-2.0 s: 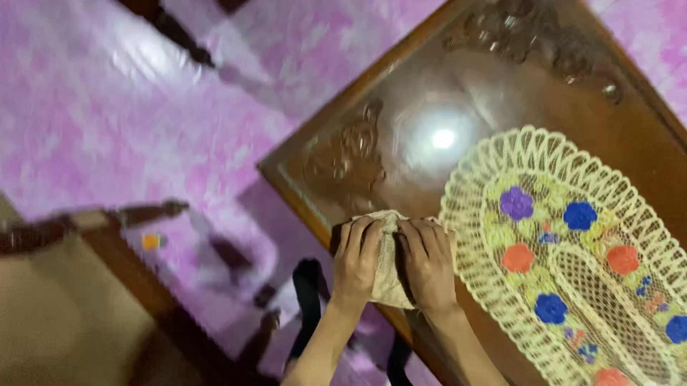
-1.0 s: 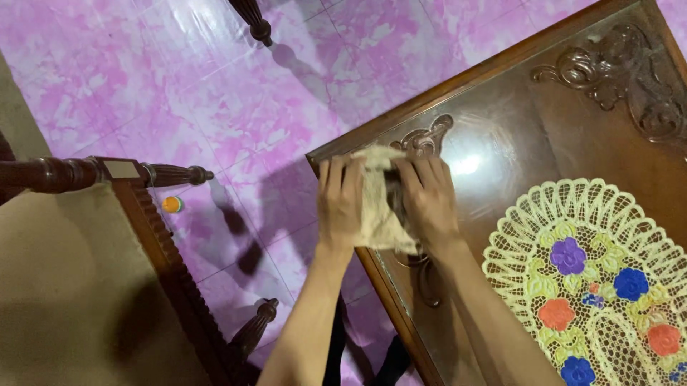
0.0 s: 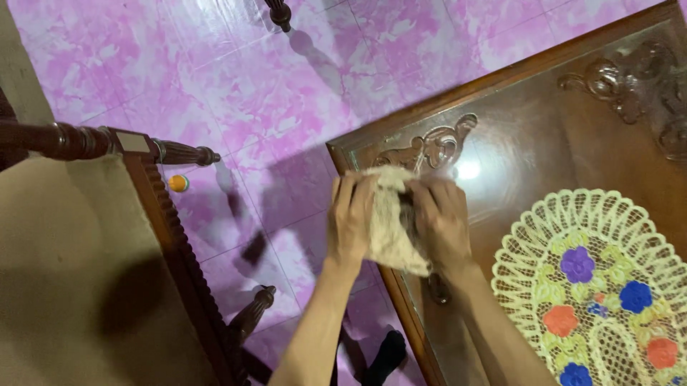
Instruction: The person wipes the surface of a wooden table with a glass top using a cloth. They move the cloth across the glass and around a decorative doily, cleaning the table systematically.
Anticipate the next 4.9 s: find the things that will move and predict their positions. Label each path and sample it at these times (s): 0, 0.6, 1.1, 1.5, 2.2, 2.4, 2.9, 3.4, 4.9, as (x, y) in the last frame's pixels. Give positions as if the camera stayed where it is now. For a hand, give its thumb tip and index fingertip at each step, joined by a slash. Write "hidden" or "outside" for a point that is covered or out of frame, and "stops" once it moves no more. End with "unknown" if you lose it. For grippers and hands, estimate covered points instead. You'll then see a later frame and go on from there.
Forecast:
beige cleaning cloth: (392, 219) (385, 218) (395, 191) (400, 245) (435, 183) (415, 191) (450, 150) (408, 233) (445, 282)
left hand: (376, 188)/(378, 179) (372, 184)/(377, 178) (390, 153)/(393, 155) (394, 215)/(402, 213) (441, 149)/(445, 146) (417, 160)/(428, 158) (466, 122)/(467, 123) (414, 217)/(416, 209) (465, 264)/(473, 254)
right hand: (416, 191)/(408, 184) (412, 194)/(404, 183) (425, 166)/(420, 164) (426, 221)/(424, 214) (464, 163)/(467, 150) (445, 187)/(450, 167) (486, 159)/(484, 140) (439, 241)/(438, 222) (484, 292)/(487, 281)

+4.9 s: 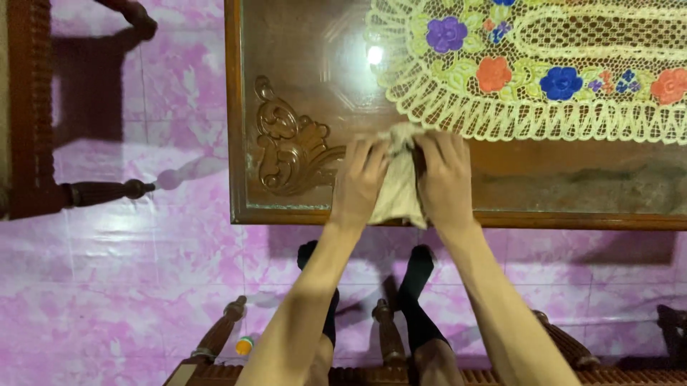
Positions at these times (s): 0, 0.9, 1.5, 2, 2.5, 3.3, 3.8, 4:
beige cleaning cloth: (400, 177) (453, 204) (506, 187) (518, 212) (568, 172) (622, 164) (597, 201) (635, 196)
left hand: (394, 149)/(387, 137) (443, 185)/(442, 172) (494, 159)/(499, 146) (508, 205)/(510, 193) (572, 148)/(571, 138) (616, 140)/(629, 128) (592, 187)/(596, 178) (632, 174)/(642, 166)
right hand: (423, 146)/(414, 139) (477, 186)/(469, 180) (538, 163)/(534, 158) (542, 211)/(531, 205) (600, 152)/(594, 146) (663, 146)/(656, 139) (616, 195)/(604, 188) (666, 182)/(655, 180)

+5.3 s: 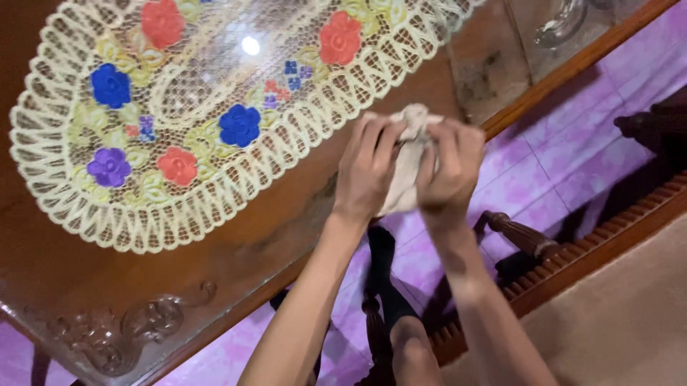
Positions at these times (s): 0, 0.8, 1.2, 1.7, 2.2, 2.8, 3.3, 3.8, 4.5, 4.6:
beige cleaning cloth: (409, 159) (393, 166) (294, 260) (133, 367) outside outside outside outside outside outside
left hand: (399, 137)/(403, 121) (376, 140)/(382, 129) (283, 244)/(284, 230) (116, 350)/(115, 343) (96, 380)/(89, 377) outside/(1, 384) outside outside outside outside
right hand: (429, 138)/(428, 132) (411, 135)/(410, 134) (297, 245)/(300, 234) (113, 349)/(106, 346) (122, 370)/(99, 371) outside outside outside outside outside

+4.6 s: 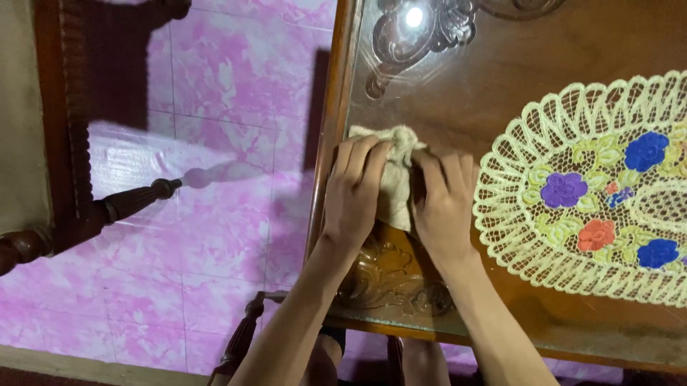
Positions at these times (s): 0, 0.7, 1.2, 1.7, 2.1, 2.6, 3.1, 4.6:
beige cleaning cloth: (397, 179) (405, 146) (392, 198) (402, 85) (378, 203) (387, 171) (389, 173) (408, 165)
left hand: (385, 149)/(390, 142) (385, 128)/(397, 106) (382, 170)/(386, 160) (392, 60)/(393, 47) (368, 190)/(370, 183) (377, 141)/(379, 142) (380, 149)/(385, 141) (397, 134)/(400, 135)
right hand: (414, 161)/(411, 154) (423, 123)/(424, 108) (418, 176)/(409, 170) (425, 51)/(412, 39) (392, 188)/(387, 177) (409, 146)/(401, 140) (408, 150)/(402, 137) (434, 139)/(420, 126)

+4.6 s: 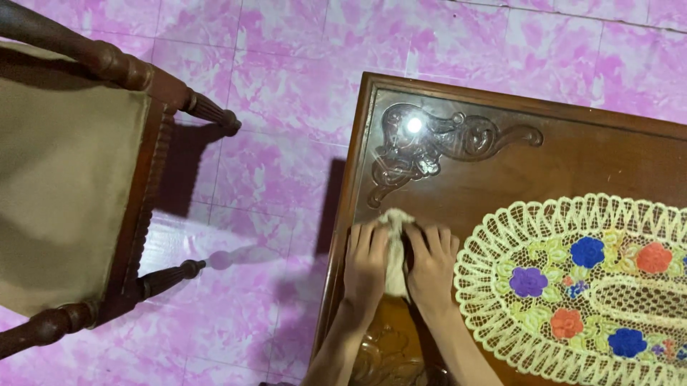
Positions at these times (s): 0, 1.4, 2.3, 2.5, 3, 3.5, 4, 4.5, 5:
beige cleaning cloth: (396, 254) (396, 206) (442, 336) (516, 338) outside outside outside outside outside
left hand: (387, 232)/(390, 232) (386, 186)/(386, 187) (445, 304)/(451, 301) (519, 307)/(526, 307) (484, 361)/(494, 362) (475, 373)/(498, 376) outside outside outside
right hand: (414, 236)/(404, 227) (412, 187)/(402, 178) (466, 328)/(467, 316) (552, 340)/(551, 325) outside outside outside outside outside

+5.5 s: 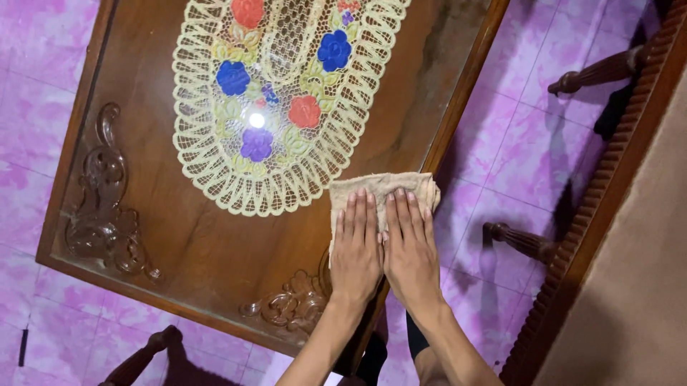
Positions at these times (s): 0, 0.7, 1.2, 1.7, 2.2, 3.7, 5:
beige cleaning cloth: (383, 218) (397, 131) (398, 177) (430, 104) (407, 157) (423, 90) (410, 158)
left hand: (377, 233)/(371, 197) (393, 135)/(388, 94) (399, 183)/(400, 139) (430, 102)/(430, 59) (404, 167)/(400, 125) (424, 82)/(417, 36) (388, 127)/(396, 110)
right hand: (386, 231)/(388, 197) (398, 136)/(412, 98) (403, 187)/(423, 154) (434, 104)/(457, 66) (411, 169)/(427, 134) (428, 81)/(444, 41) (429, 131)/(427, 111)

